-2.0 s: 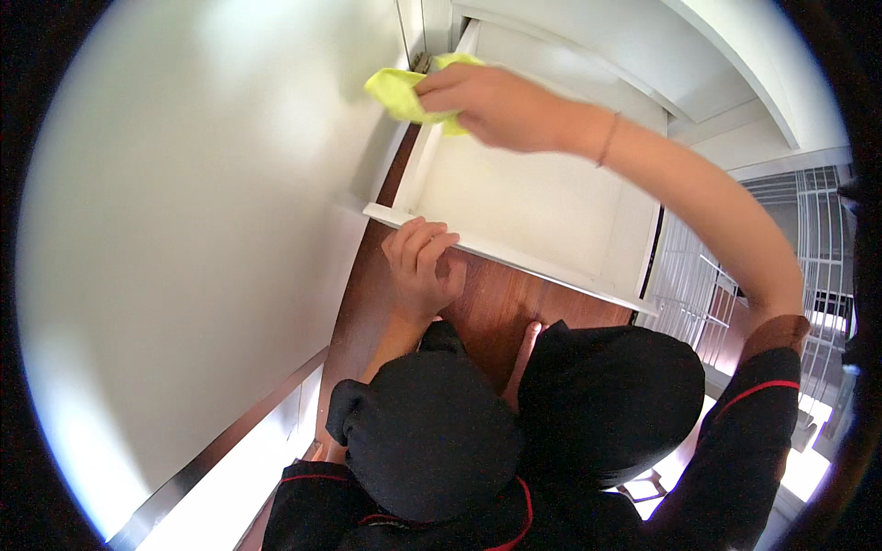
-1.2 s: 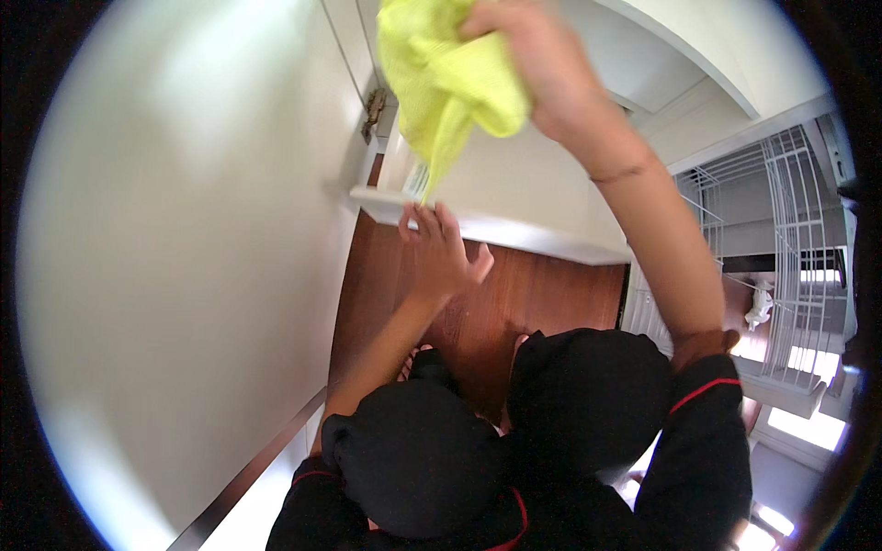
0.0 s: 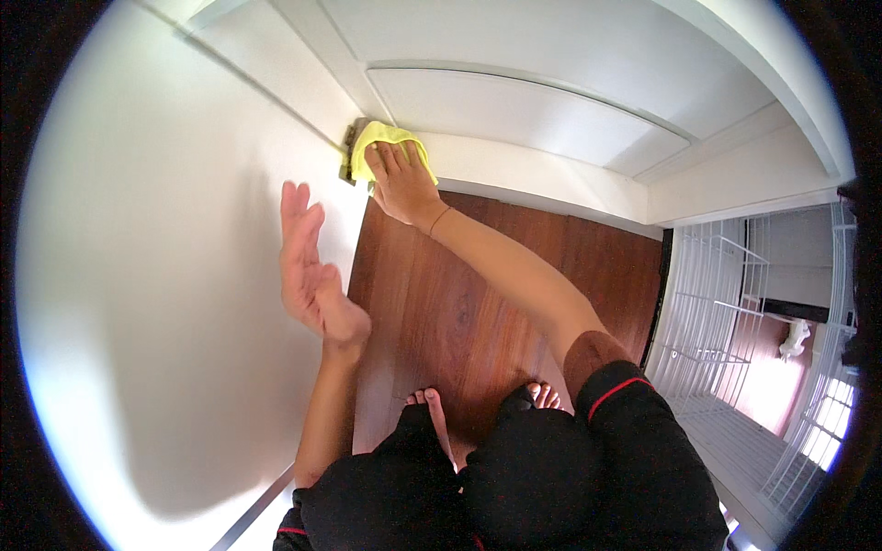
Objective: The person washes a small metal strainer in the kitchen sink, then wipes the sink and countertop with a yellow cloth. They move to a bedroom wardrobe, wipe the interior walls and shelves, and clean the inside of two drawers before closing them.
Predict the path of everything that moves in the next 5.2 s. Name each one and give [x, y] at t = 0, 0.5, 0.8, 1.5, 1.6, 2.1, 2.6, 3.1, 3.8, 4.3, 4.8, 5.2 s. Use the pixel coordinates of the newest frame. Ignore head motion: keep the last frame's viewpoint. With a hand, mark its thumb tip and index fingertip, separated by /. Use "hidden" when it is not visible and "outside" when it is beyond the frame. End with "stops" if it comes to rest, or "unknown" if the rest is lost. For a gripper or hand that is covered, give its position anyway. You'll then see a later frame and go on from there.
yellow cloth: [386, 149] [394, 157] [396, 152] [514, 171] [553, 183] [620, 198] [620, 200] [571, 340] [589, 169] [393, 139] [389, 156] [379, 141]
left hand: [327, 258]/[315, 198] [419, 252]/[425, 198] [438, 270]/[451, 217] [431, 296]/[439, 243] [438, 298]/[448, 245] [435, 300]/[443, 242] [443, 295]/[450, 240] [411, 293]/[414, 242] [425, 282]/[432, 236] [435, 280]/[440, 239] [416, 286]/[422, 248] [416, 285]/[421, 249]
right hand: [378, 185]/[375, 145] [370, 188]/[369, 164] [382, 185]/[380, 160] [493, 196]/[506, 164] [531, 199]/[545, 169] [601, 211]/[623, 181] [601, 208]/[628, 180] [581, 313]/[593, 297] [562, 185]/[590, 164] [398, 162]/[393, 138] [396, 165]/[391, 150] [385, 168]/[387, 158]

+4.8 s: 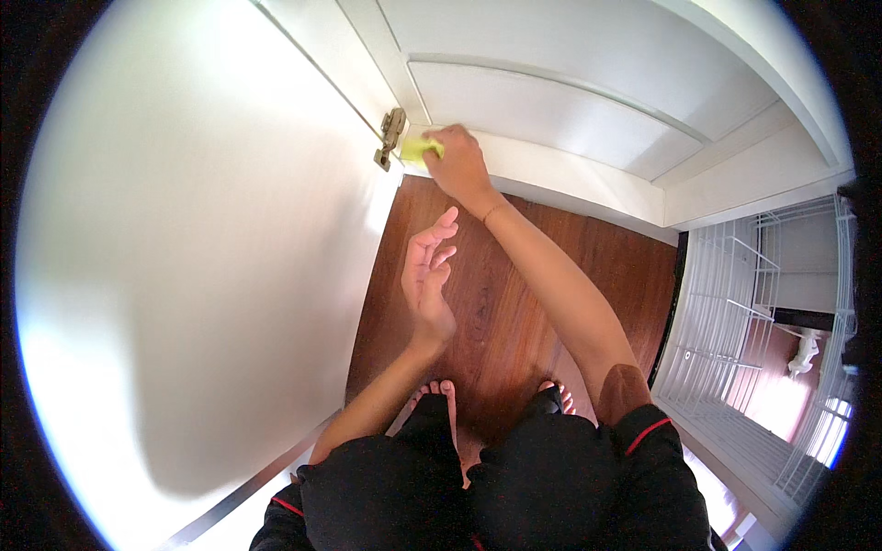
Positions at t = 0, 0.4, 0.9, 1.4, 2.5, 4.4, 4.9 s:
yellow cloth: [420, 149] [410, 136] [419, 131] [621, 197] [569, 264] hidden hidden
left hand: [443, 265]/[451, 229] [443, 266]/[450, 232] [456, 268]/[464, 239] [442, 263]/[451, 231] [475, 131]/[496, 118] unknown
right hand: [426, 158]/[423, 143] [415, 161]/[417, 152] [423, 165]/[422, 134] [607, 223]/[617, 193] [600, 290]/[603, 279] unknown

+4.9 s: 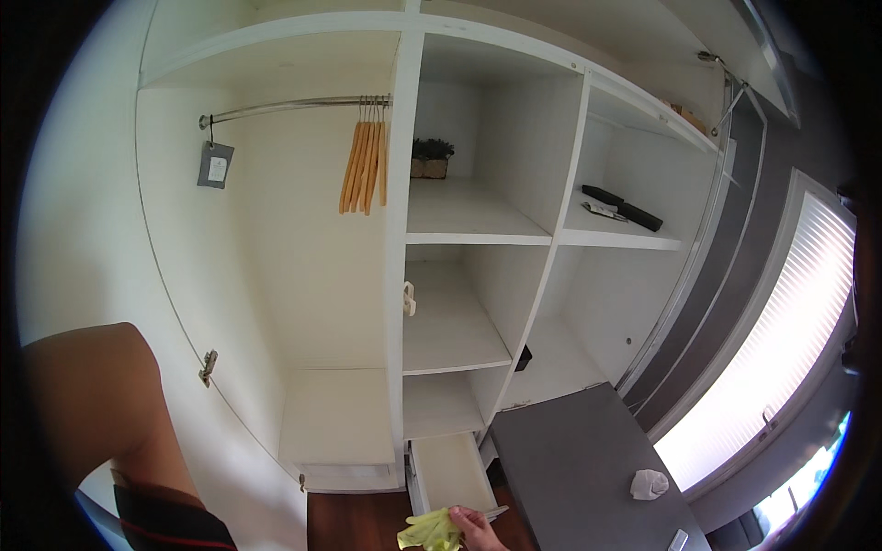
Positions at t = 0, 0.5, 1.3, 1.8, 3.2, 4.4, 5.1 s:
yellow cloth: [431, 532] [433, 488] [738, 342] [459, 35] [692, 78] [650, 92] [639, 81]
right hand: [450, 513]/[442, 516] [476, 470]/[448, 461] [694, 252]/[698, 236] [446, 14]/[451, 16] [708, 65]/[721, 69] [633, 77]/[634, 78] [629, 83]/[630, 70]

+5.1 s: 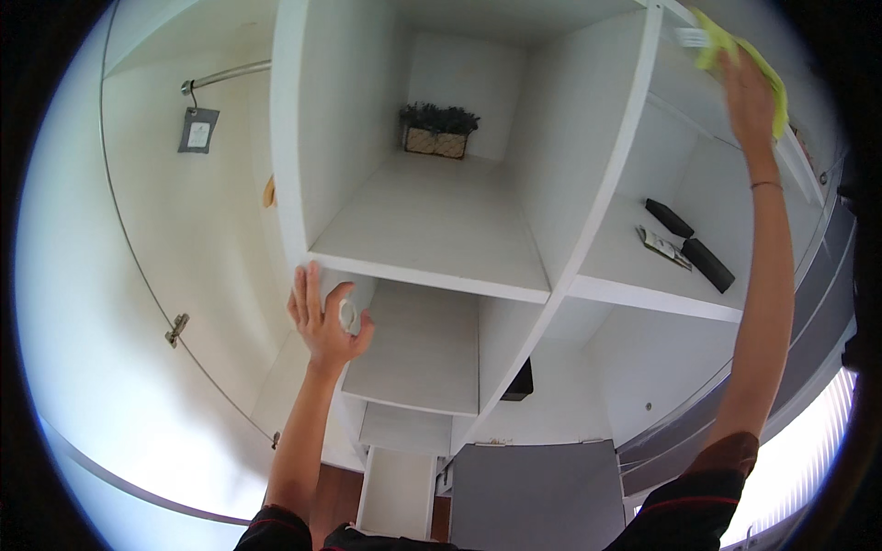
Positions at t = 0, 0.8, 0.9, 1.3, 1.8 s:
yellow cloth: [741, 66] [431, 240] [403, 233] [422, 170] [489, 162]
left hand: [358, 309]/[347, 285] [356, 324]/[348, 308] [355, 330]/[346, 315] [356, 345]/[346, 329] [353, 360]/[349, 346]
right hand: [727, 64]/[730, 46] [425, 264]/[427, 267] [390, 255]/[403, 265] [398, 180]/[404, 187] [468, 170]/[483, 178]

